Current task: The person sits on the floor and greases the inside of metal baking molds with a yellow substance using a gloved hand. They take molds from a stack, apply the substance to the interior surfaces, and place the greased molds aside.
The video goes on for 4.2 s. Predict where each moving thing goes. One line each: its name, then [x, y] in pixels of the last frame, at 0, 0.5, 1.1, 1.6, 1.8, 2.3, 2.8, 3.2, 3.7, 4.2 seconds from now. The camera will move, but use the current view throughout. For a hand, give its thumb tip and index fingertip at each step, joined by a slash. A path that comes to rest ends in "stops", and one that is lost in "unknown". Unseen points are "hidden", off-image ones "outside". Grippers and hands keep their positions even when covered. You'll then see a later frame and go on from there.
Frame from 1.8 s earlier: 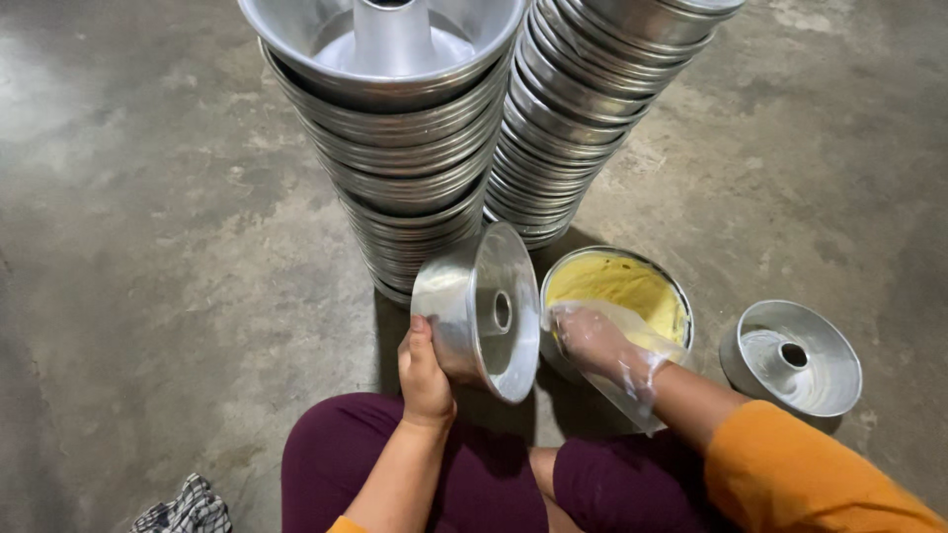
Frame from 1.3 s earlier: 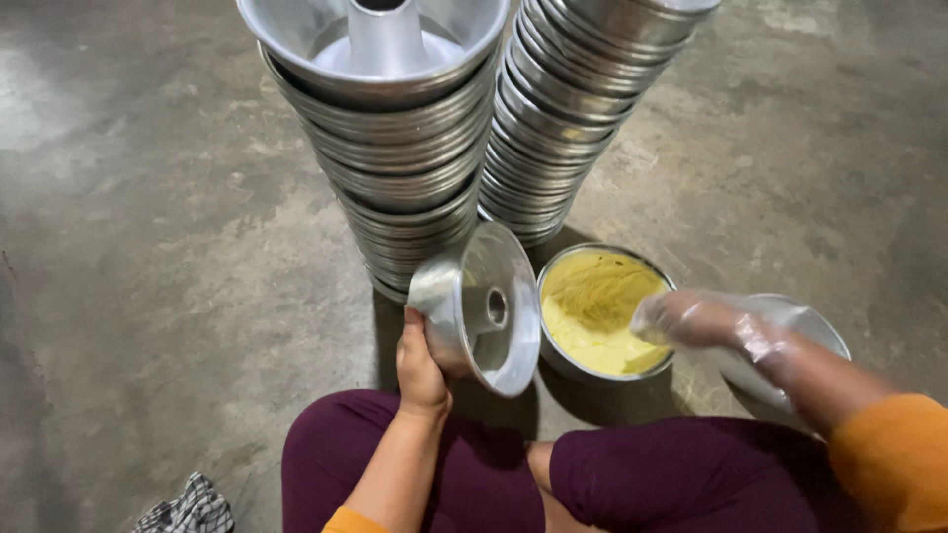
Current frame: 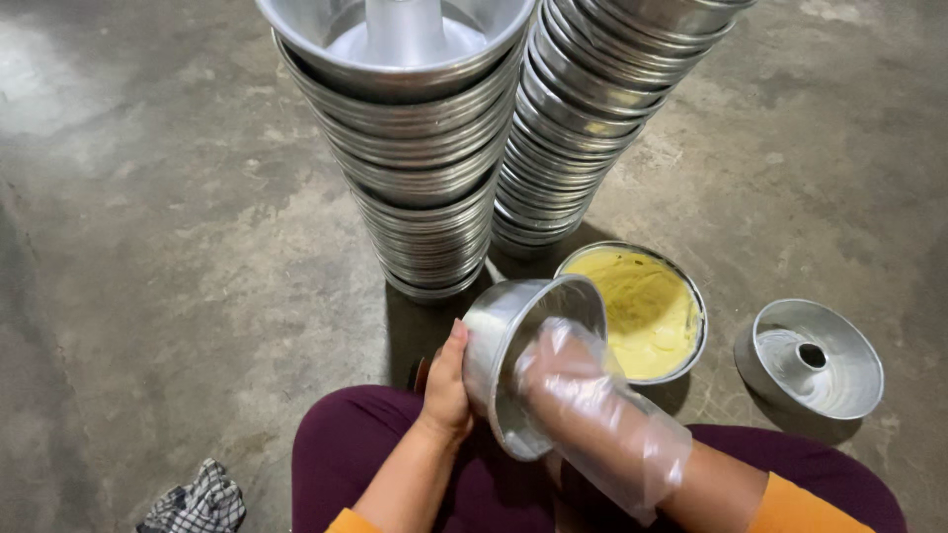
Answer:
aluminum tube cake mold: [527, 363] [589, 347] [569, 371] [549, 355] [560, 363] [543, 332] [382, 345] [260, 309] [225, 292] [246, 299]
yellowish greasing wad: [530, 363] hidden hidden hidden [564, 305] [571, 340] [550, 326] [569, 320] [620, 294] [816, 341]
left hand: [457, 324]/[498, 325] [547, 411]/[539, 354] [525, 377]/[539, 348] [470, 330]/[514, 320] [470, 327]/[528, 323] [482, 339]/[524, 330] [305, 398]/[351, 331] [188, 357]/[225, 328] [216, 343]/[183, 336] [252, 334]/[238, 310]
right hand: [517, 383]/[511, 375] [551, 326]/[545, 318] [563, 334]/[555, 326] [562, 382]/[551, 368] [589, 340]/[582, 325] [540, 360]/[532, 341] [573, 328]/[571, 327] [590, 327]/[587, 324] [628, 308]/[621, 301] [811, 346]/[815, 343]

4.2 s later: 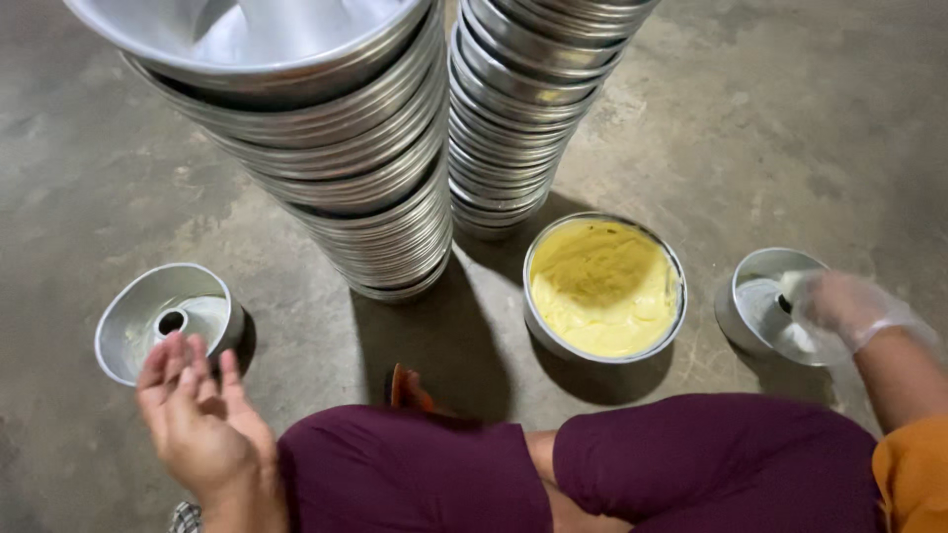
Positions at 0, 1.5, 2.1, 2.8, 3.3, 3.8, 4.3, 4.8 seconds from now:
aluminum tube cake mold: [773, 305] [144, 313] [150, 303] [140, 342] stops
aluminum tube cake mold: [267, 27] [267, 27] [267, 27] outside [391, 193] [455, 298] [492, 357] [496, 366]
yellowish greasing wad: [800, 290] [370, 287] [376, 287] [454, 233] [646, 192] [734, 221] [709, 245] [677, 267]
left hand: [205, 375]/[184, 350] [235, 344]/[162, 317] [226, 327]/[171, 295] [159, 20]/[153, 28] unknown
right hand: [796, 296]/[799, 292] [406, 310]/[412, 299] [405, 305]/[411, 294] [485, 262]/[479, 233] [684, 227]/[678, 186] [769, 225]/[769, 206] [733, 252]/[733, 236] [702, 268]/[702, 248]

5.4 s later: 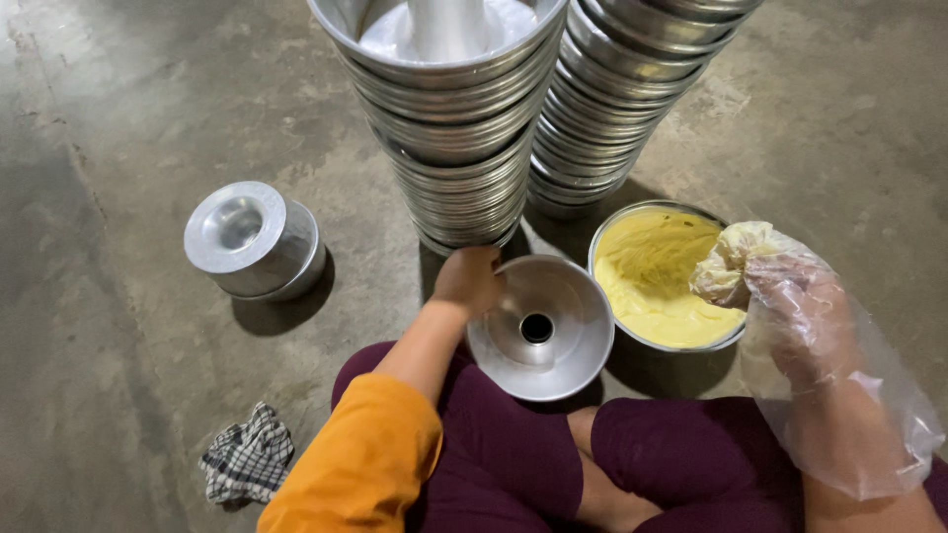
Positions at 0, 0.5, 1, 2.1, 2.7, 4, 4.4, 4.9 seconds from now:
aluminum tube cake mold: [538, 327] [563, 242] [552, 244] [572, 281] [545, 279] [567, 265] [567, 295] [572, 284]
yellowish greasing wad: [732, 262] [638, 317] [693, 260] hidden [560, 351] hidden [570, 239] [517, 322]
left hand: [499, 278]/[491, 272] [486, 245]/[508, 239] [505, 260]/[483, 218] [502, 289]/[542, 274] [512, 289]/[534, 278] [532, 303]/[547, 275] [499, 254]/[535, 262] [483, 243]/[534, 251]
right hand: [755, 268]/[752, 253] [647, 330]/[634, 316] [692, 269]/[681, 263] [614, 312]/[603, 278] [569, 359]/[557, 342] [563, 355]/[553, 331] [606, 278]/[586, 262] [523, 336]/[512, 335]

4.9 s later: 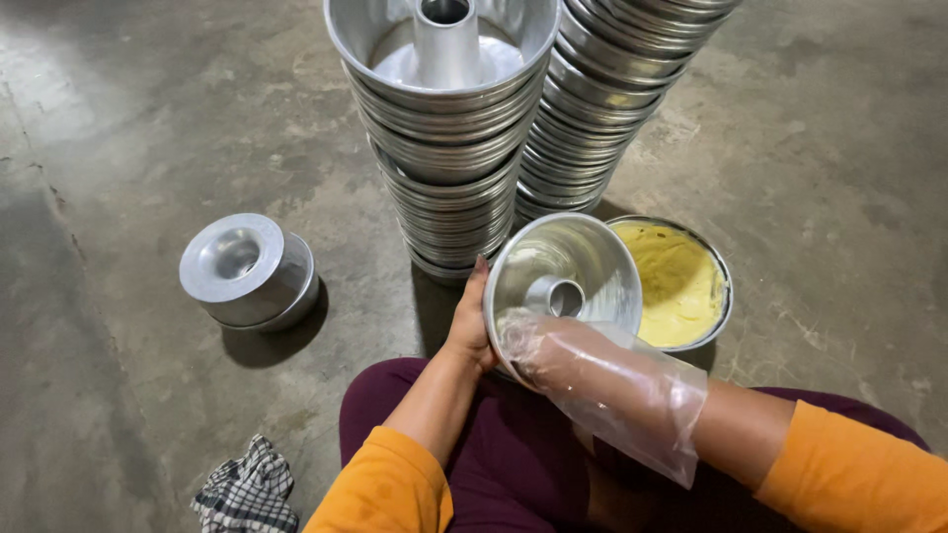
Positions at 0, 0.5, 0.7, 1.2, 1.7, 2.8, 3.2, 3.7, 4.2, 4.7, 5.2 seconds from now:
aluminum tube cake mold: [561, 298] [555, 296] [562, 302] [538, 280] [532, 296] [544, 300] [541, 284] [551, 304] [578, 310] [425, 406] [425, 430]
yellowish greasing wad: [515, 335] [548, 283] [534, 291] [570, 257] [510, 352] [531, 300] [539, 281] [519, 353] [535, 341] [551, 328] [546, 354]
left hand: [477, 261]/[525, 267] [473, 263]/[531, 260] [471, 260]/[533, 262] [442, 256]/[499, 246] [460, 267]/[512, 261] [489, 283]/[527, 285] [466, 286]/[510, 275] [463, 268]/[512, 265] [556, 370]/[537, 314] [319, 396]/[385, 371] [311, 434]/[322, 429]
right hand: [522, 347]/[510, 347] [548, 286]/[561, 291] [528, 293]/[532, 303] [570, 315]/[560, 310] [527, 356]/[516, 344] [567, 338]/[568, 330] [544, 344]/[541, 334] [533, 377]/[526, 365] [555, 298]/[549, 290] [568, 319]/[562, 303] [556, 360]/[544, 339]

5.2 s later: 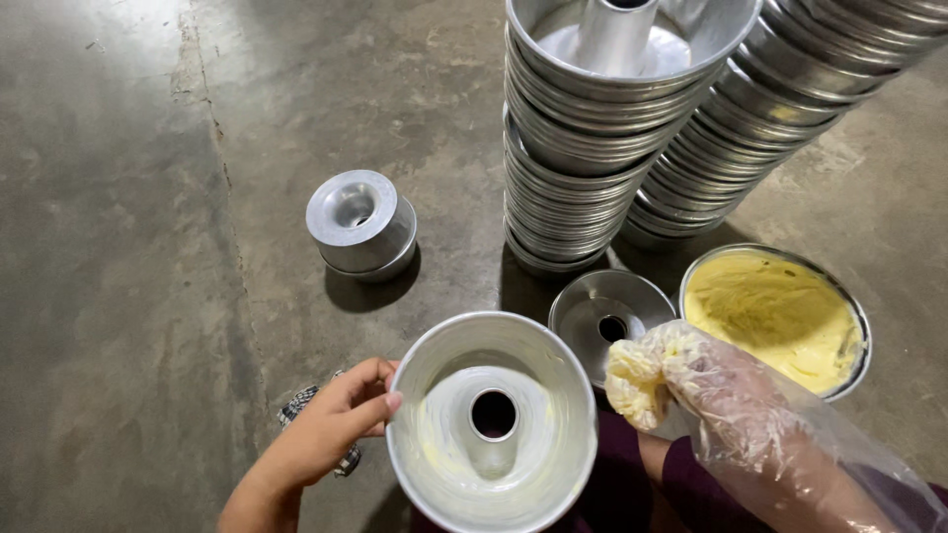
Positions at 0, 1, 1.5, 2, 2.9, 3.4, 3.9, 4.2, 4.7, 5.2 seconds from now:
aluminum tube cake mold: [492, 420] [326, 185] stops
aluminum tube cake mold: [610, 324] [610, 324] [621, 331] [641, 348] [641, 324] [783, 349] [713, 354] [722, 358] [731, 380] [686, 343]
yellowish greasing wad: [638, 379] [777, 348] [793, 325] [705, 351] [788, 305] [728, 352] hidden hidden hidden hidden
left hand: [386, 395]/[396, 392] [289, 216]/[290, 217] [561, 307]/[553, 291] [568, 284]/[569, 267] [565, 308]/[556, 300] [645, 366]/[635, 306] [613, 328]/[651, 314] [628, 343]/[649, 326] [643, 381]/[665, 337] [600, 307]/[639, 308]
right hand: [649, 388]/[639, 363] [798, 360]/[804, 329] [807, 328]/[804, 327] [688, 353]/[683, 342] [831, 307]/[802, 290] [774, 317]/[746, 296] [687, 361]/[677, 340] [640, 443]/[628, 421] [678, 441]/[665, 422] [677, 391]/[667, 378]

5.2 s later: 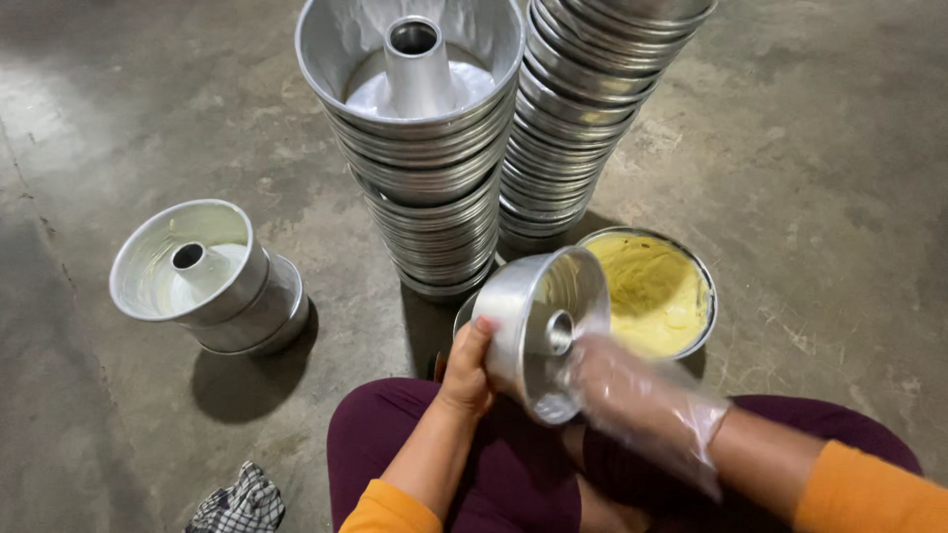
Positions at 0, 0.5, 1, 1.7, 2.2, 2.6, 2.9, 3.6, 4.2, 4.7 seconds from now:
aluminum tube cake mold: [542, 333] [562, 345] [541, 333] [553, 357] [545, 334] [557, 334] [574, 340] [552, 339] [571, 352] [563, 362]
yellowish greasing wad: hidden hidden [524, 382] [573, 303] [548, 312] [557, 303] [564, 297] [578, 283] [600, 308] [573, 310]
left hand: [488, 317]/[524, 308] [516, 335]/[542, 323] [466, 316]/[522, 304] [493, 318]/[531, 317] [486, 324]/[523, 317] [489, 328]/[538, 326] [551, 385]/[561, 344] [496, 340]/[531, 319] [487, 324]/[541, 324] [495, 331]/[542, 323]
right hand: [572, 371]/[562, 362] [553, 345]/[548, 334] [565, 378]/[553, 365] [589, 363]/[569, 340] [538, 376]/[536, 367] [547, 358]/[532, 352] [592, 315]/[561, 304] [590, 329]/[585, 324] [631, 359]/[628, 352] [592, 348]/[584, 341]

